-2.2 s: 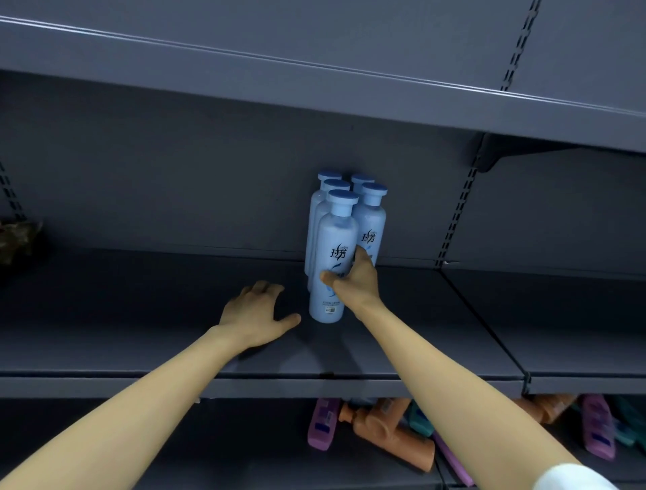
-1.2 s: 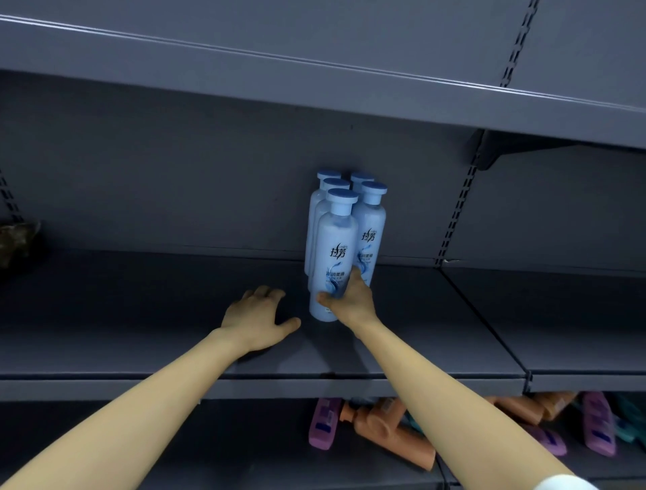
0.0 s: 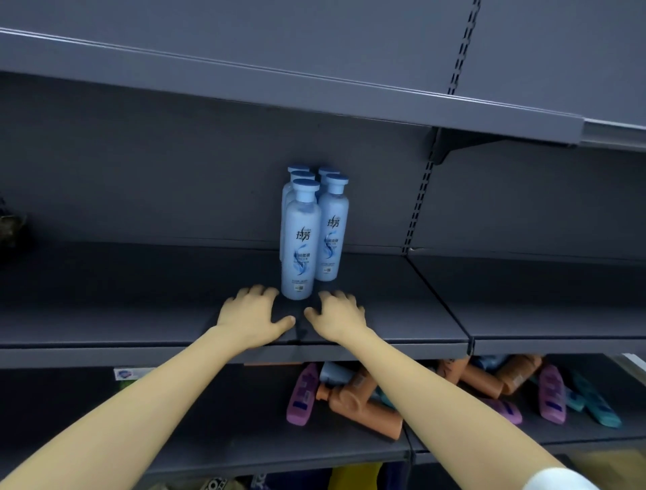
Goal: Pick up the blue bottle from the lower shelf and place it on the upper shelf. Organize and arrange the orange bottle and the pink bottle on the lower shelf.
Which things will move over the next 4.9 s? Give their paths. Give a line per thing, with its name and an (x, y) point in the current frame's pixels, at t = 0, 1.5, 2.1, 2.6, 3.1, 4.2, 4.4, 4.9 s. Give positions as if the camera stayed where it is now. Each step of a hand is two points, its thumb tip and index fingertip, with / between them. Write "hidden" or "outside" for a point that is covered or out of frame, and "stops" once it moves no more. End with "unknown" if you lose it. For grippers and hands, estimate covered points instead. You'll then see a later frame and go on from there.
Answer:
left hand: (295, 314)/(277, 286) (318, 470)/(286, 422) outside/(355, 468) outside/(383, 471) (439, 481)/(406, 443) (404, 462)/(376, 440) (393, 465)/(371, 444) (370, 449)/(348, 418)
right hand: (307, 307)/(320, 297) (345, 470)/(357, 443) outside outside (465, 488)/(474, 478) (412, 470)/(412, 455) (396, 462)/(397, 449) (380, 445)/(379, 428)

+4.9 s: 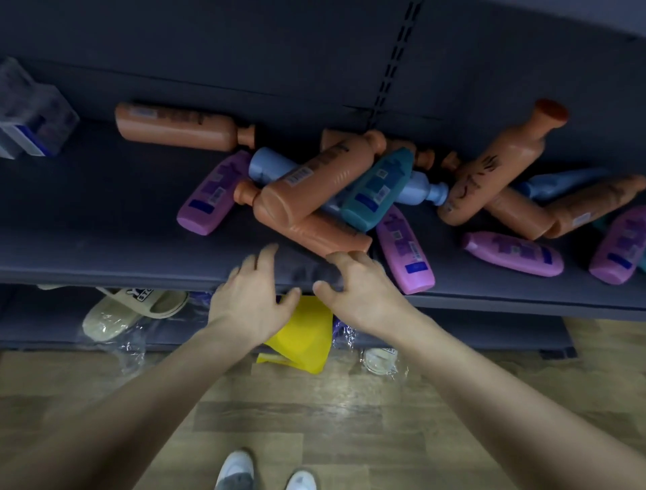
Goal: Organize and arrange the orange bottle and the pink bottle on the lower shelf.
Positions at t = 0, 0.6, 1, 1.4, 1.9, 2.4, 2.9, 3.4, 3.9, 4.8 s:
orange shampoo bottle: (317, 180) (325, 178) (320, 173) (253, 175) (87, 192) (62, 190) (82, 191) (75, 189) stops
orange shampoo bottle: (311, 229) (311, 229) (308, 231) (287, 223) (303, 226) stops
teal bottle: (378, 189) (378, 189) (378, 189) (378, 189) (378, 189) (378, 189) (378, 189) (378, 189) (378, 189) (410, 194)
left hand: (298, 282)/(272, 234) (307, 217)/(274, 163) (303, 208)/(278, 176) (242, 208)/(210, 188) (68, 226)/(25, 203) (45, 221)/outside (99, 251)/(53, 222) (295, 252)/(272, 218) (382, 232)/(365, 195) (384, 220)/(371, 177)
right hand: (313, 280)/(324, 256) (314, 213)/(313, 213) (314, 224)/(319, 211) (280, 225)/(293, 204) (147, 256)/(162, 224) (136, 247)/(152, 220) (173, 252)/(186, 225) (324, 256)/(331, 232) (394, 245)/(396, 223) (386, 209)/(385, 213)

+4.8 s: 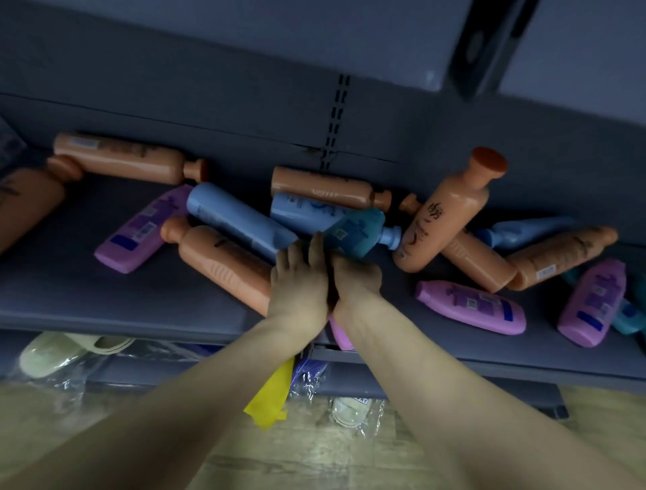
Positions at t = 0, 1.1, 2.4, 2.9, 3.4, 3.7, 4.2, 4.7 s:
orange shampoo bottle: (230, 269) (230, 269) (226, 260) (225, 265) (211, 272) (210, 276) (362, 241) (504, 312)
teal bottle: (352, 237) (41, 259) (57, 245) stops
left hand: (321, 265)/(309, 218) outside (201, 337)/(191, 290) (206, 335)/(200, 292) (182, 341)/(175, 303) (176, 343)/(171, 305) (256, 325)/(250, 294) (380, 352)/(379, 317)
right hand: (325, 253)/(328, 257) (15, 265)/(73, 263) (240, 282)/(264, 252) (250, 303)/(269, 257) (228, 314)/(248, 261) (238, 312)/(255, 261) (313, 287)/(361, 264) (435, 334)/(488, 326)

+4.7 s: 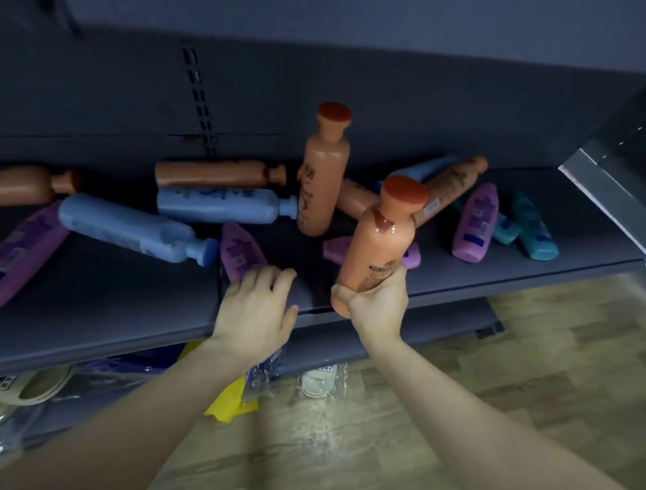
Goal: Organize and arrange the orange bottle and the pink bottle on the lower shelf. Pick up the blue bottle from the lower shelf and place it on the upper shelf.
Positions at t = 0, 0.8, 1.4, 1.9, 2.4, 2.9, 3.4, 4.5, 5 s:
orange shampoo bottle: (376, 249) (367, 212) (361, 224) stops
light blue shampoo bottle: (134, 229) (134, 229) (134, 229) (134, 229) (134, 229) (120, 234) (120, 241) outside outside
pink bottle with blue label: (371, 253) (393, 253) stops
left hand: (285, 315)/(280, 284) (295, 308)/(291, 275) (208, 346)/(196, 304) (81, 318)/(62, 278) (56, 333)/(41, 293) (86, 303)/(76, 265) (68, 353)/(58, 315) outside outside
right hand: (330, 284)/(373, 265) (323, 259)/(363, 230) (290, 271)/(327, 265) (152, 282)/(180, 249) (114, 278)/(139, 237) (139, 271)/(153, 221) (149, 273)/(153, 218) outside unknown

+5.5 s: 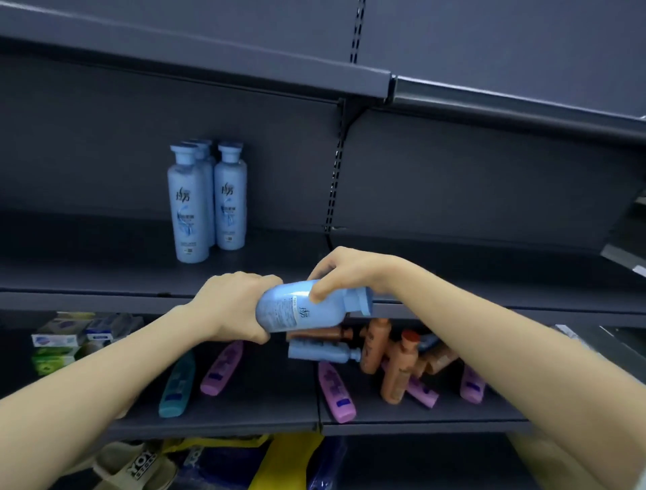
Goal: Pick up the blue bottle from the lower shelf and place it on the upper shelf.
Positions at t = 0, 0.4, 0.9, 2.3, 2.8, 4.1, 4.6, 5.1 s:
light blue shampoo bottle: (301, 306) (338, 264) (380, 247) (358, 226) (324, 228) (228, 211) stops
left hand: (268, 332)/(280, 298) (323, 299)/(327, 263) (399, 284)/(383, 262) (372, 267)/(335, 235) (339, 269)/(317, 236) (194, 244)/(186, 228) (185, 251)/(173, 229) (187, 251)/(176, 230)
right hand: (311, 297)/(305, 293) (373, 216)/(366, 231) (398, 230)/(389, 214) (344, 218)/(367, 192) (314, 252)/(319, 228) (215, 232)/(232, 214) stops

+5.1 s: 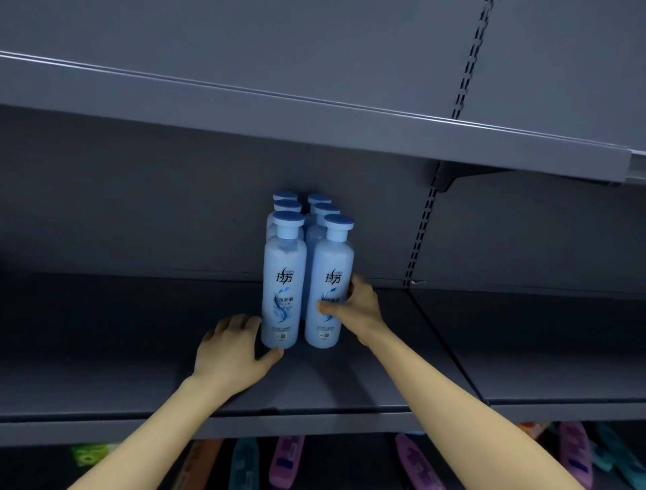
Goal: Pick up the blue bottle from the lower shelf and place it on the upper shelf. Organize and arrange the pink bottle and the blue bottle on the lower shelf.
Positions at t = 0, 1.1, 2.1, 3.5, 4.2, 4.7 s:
pink bottle with blue label: (418, 465) (418, 465) (418, 465) (418, 465) (416, 468) (391, 469)
left hand: (285, 341)/(263, 308) (312, 369)/(285, 327) outside outside outside outside
right hand: (317, 308)/(330, 283) (339, 349)/(351, 329) outside outside outside/(428, 472) outside/(397, 467)

